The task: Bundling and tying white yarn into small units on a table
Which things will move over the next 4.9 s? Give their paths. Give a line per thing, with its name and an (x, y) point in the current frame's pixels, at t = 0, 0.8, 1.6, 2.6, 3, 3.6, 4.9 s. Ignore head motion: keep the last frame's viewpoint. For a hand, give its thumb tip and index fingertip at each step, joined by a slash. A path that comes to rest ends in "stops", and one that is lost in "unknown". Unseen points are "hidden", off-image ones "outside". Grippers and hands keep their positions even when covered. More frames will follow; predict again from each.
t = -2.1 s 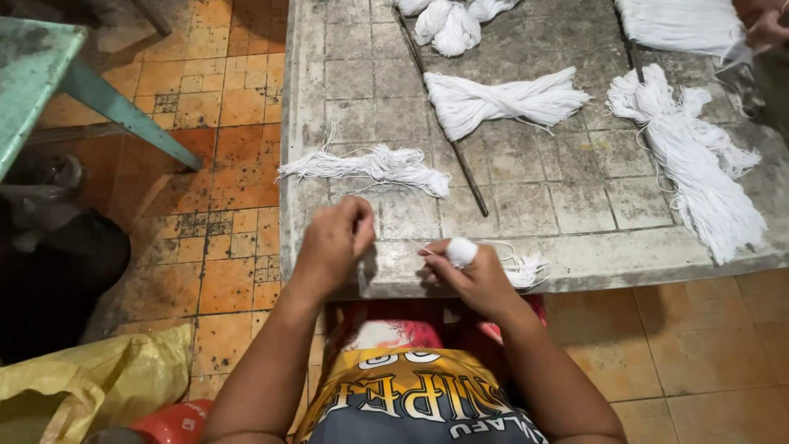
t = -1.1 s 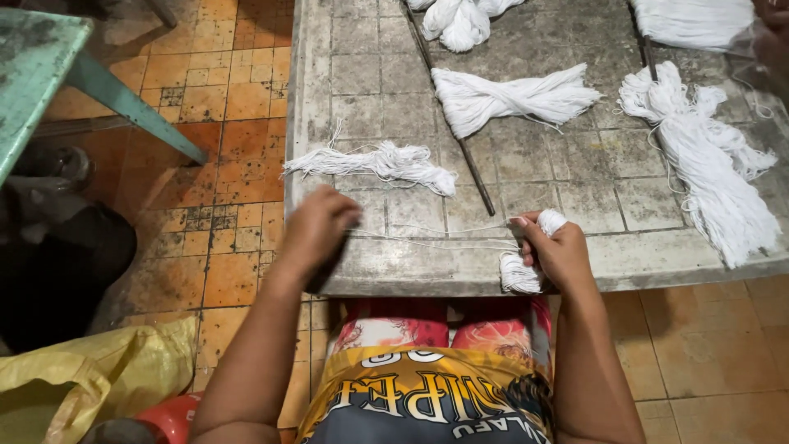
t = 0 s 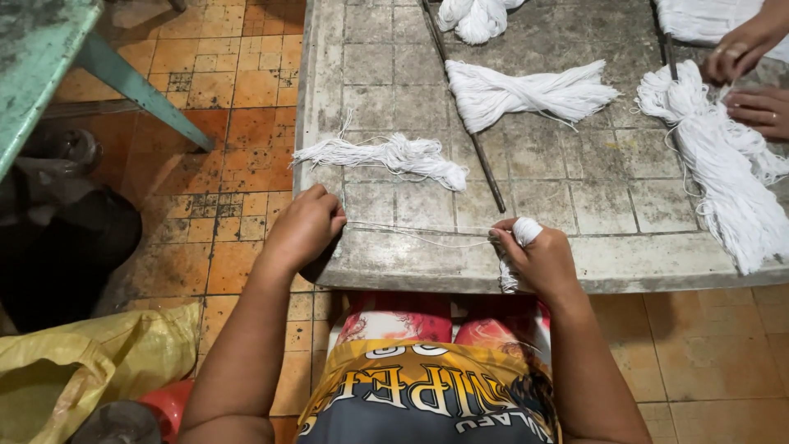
looped hank of white yarn: (519, 247) (513, 250) (474, 273) (516, 253) (498, 261) (558, 254) (513, 231)
single white yarn strand: (419, 231) (439, 237) (446, 240) (475, 233) (490, 238) hidden hidden
left hand: (342, 222)/(335, 219) (417, 209)/(430, 204) (482, 260)/(484, 251) (470, 231)/(468, 228) (473, 235)/(474, 229) (464, 247)/(466, 248) (165, 160)/(191, 172)
right hand: (498, 236)/(497, 234) (478, 234)/(474, 231) (461, 245)/(451, 242) (479, 236)/(481, 234) (517, 234)/(508, 245) (641, 213)/(639, 175) (434, 215)/(449, 172)

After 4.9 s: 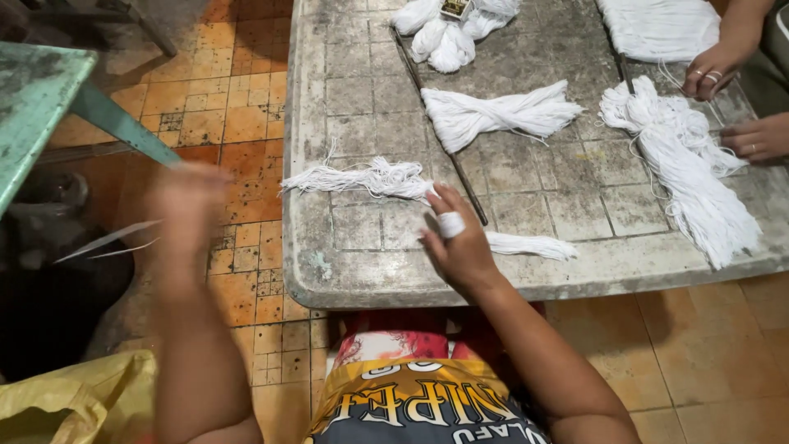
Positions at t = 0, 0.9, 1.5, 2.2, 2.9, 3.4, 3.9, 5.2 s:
looped hank of white yarn: (493, 242) (510, 252) (507, 254) (514, 255) (537, 263) (503, 256) (511, 249) (493, 256)
single white yarn strand: (123, 237) (422, 228) (434, 231) (425, 239) (436, 236) (438, 250) (454, 246) (448, 242)
left hand: (159, 196)/(185, 206) (354, 229)/(348, 226) (381, 220)/(373, 217) (345, 238)/(340, 236) (352, 235)/(345, 228) (427, 230)/(442, 230) (452, 249)/(451, 241) (447, 245)/(445, 241)
right hand: (418, 231)/(429, 190) (497, 227)/(498, 225) (501, 225)/(502, 226) (505, 224)/(507, 232) (545, 235)/(537, 235) (456, 257)/(459, 253) (463, 243)/(462, 244) (456, 242)/(458, 243)

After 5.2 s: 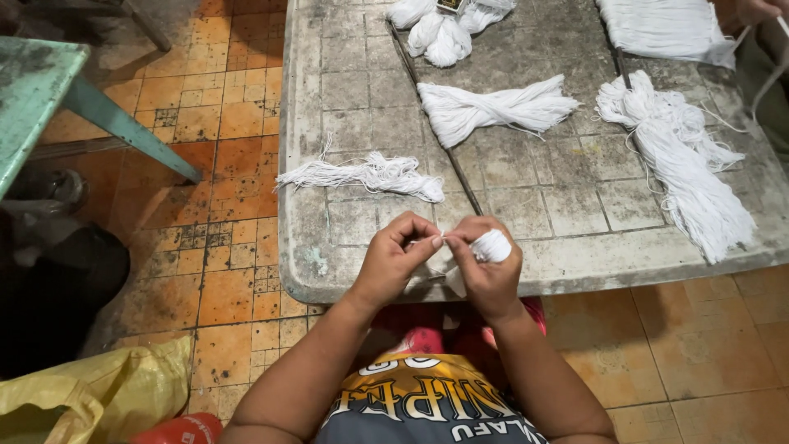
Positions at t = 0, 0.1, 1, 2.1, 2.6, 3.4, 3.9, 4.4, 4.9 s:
looped hank of white yarn: (487, 250) (482, 250) (536, 231) (502, 232) (503, 231) (515, 222) (513, 223) (503, 216) (473, 212)
single white yarn strand: hidden hidden hidden (278, 159) (334, 183) (407, 214) (408, 215) (403, 261) (441, 188)
left hand: (441, 239)/(440, 235) (443, 240)/(441, 235) (411, 201)/(408, 200) (282, 177)/(287, 165) (288, 197)/(289, 191) (350, 203)/(353, 199) (356, 212)/(356, 205) (342, 220)/(336, 219) (324, 233)/(318, 231)
right hand: (450, 236)/(452, 238) (469, 230)/(464, 239) (479, 198)/(478, 180) (417, 221)/(428, 180) (424, 215)/(430, 178) (468, 184)/(468, 186) (465, 184)/(466, 187) (467, 181)/(464, 185) (481, 171)/(477, 183)

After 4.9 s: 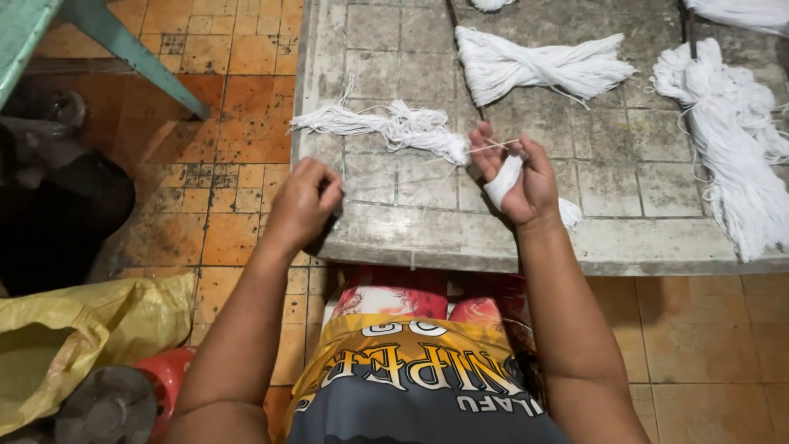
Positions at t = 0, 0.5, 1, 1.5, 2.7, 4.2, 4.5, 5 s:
looped hank of white yarn: (505, 183) (521, 180) (526, 177) (625, 220) (502, 245) (501, 260) (558, 243) (534, 204)
single white yarn strand: (475, 152) (472, 189) (475, 185) (537, 205) hidden hidden hidden hidden
left hand: (340, 188)/(335, 185) (424, 228)/(417, 227) (426, 236)/(421, 229) (432, 235)/(428, 210) (498, 246)/(497, 237) (490, 230)/(485, 230) (477, 251)/(474, 257) (417, 151)/(408, 139)
right hand: (522, 137)/(516, 150) (559, 135)/(550, 147) (564, 134)/(557, 148) (653, 173)/(656, 175) (476, 234)/(464, 232) (520, 254)/(523, 171) (643, 195)/(646, 153) (445, 181)/(459, 135)

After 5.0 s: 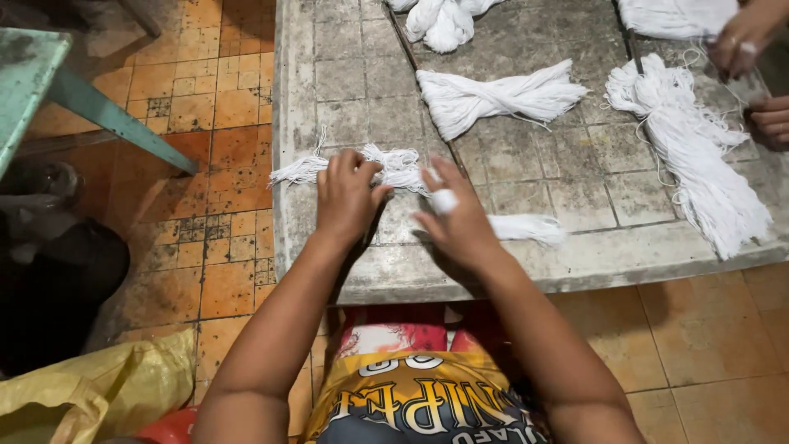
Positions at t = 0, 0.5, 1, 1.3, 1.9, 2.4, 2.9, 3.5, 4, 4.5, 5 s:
looped hank of white yarn: (499, 226) (479, 224) (481, 225) (479, 224) (493, 223) (476, 251) (495, 254) (517, 264) (515, 262) (509, 262) (508, 265)
single white yarn strand: hidden hidden hidden (336, 192) (168, 224) (424, 217) (447, 220) (424, 225) (433, 224) (421, 230) (427, 232)
left hand: (387, 187)/(377, 177) (210, 163)/(208, 160) (361, 204)/(360, 200) (298, 165)/(296, 176) (207, 205)/(223, 197) (380, 202)/(376, 202) (414, 228)/(412, 236) (355, 218)/(356, 214) (383, 224)/(375, 224) (350, 220)/(348, 218) (363, 225)/(355, 221)
right hand: (414, 214)/(421, 170) (375, 223)/(397, 167) (376, 223)/(399, 165) (376, 224)/(402, 164) (429, 178)/(421, 166) (453, 239)/(449, 238) (502, 224)/(498, 226) (528, 228)/(524, 229) (523, 232)/(522, 235) (512, 237)/(509, 239) (520, 231)/(517, 234)

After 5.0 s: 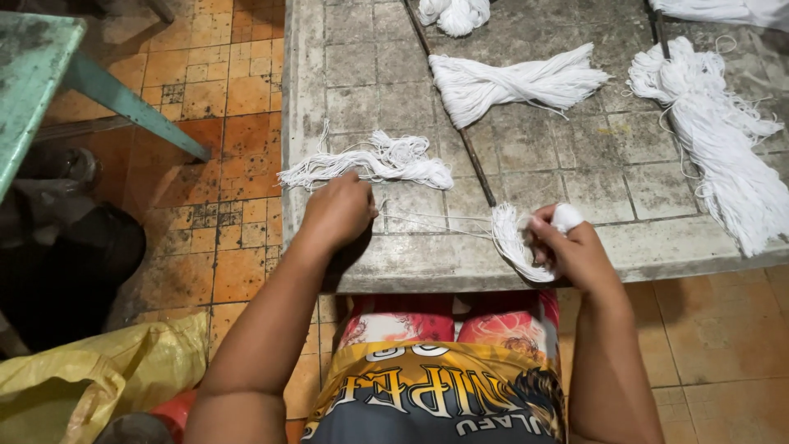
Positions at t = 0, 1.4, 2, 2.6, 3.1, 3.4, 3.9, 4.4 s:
looped hank of white yarn: (520, 255) (488, 250) (509, 240) (506, 243) (524, 249) (631, 247) (492, 217) (489, 217)
single white yarn strand: (438, 221) (413, 224) (471, 231) (473, 232) hidden hidden hidden hidden
left hand: (372, 213)/(364, 208) (482, 258)/(483, 247) (466, 233)/(464, 229) (464, 232)/(462, 225) (473, 255)/(474, 255) (391, 190)/(394, 191) (375, 160)/(371, 159) (150, 167)/(159, 168)
right hand: (533, 221)/(530, 224) (468, 235)/(460, 240) (480, 227)/(478, 226) (504, 225)/(494, 236) (504, 247)/(540, 164) (649, 200)/(653, 176) (392, 216)/(412, 160) (390, 218)/(411, 161)

